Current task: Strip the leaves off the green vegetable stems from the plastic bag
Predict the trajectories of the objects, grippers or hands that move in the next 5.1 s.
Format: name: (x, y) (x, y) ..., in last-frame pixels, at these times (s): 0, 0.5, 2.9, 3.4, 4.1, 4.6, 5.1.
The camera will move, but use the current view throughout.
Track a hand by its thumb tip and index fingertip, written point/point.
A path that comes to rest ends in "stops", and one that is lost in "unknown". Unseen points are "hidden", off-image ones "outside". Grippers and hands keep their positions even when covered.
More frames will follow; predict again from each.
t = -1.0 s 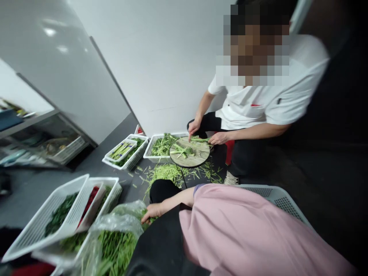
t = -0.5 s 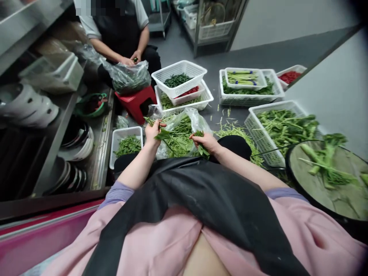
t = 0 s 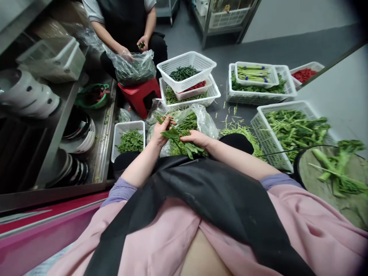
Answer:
leafy green vegetable stem: (171, 133) (171, 129) (165, 133) (158, 132) (162, 119) (160, 119) (159, 120)
handful of green leaves: (190, 148) (202, 144) hidden hidden hidden hidden hidden
left hand: (171, 115)/(172, 118) (168, 111)/(168, 117) (153, 121)/(156, 123) (150, 124)/(151, 124) (151, 110)/(150, 108) (149, 111)/(150, 112) unknown
right hand: (180, 140)/(179, 138) (187, 135)/(188, 137) unknown

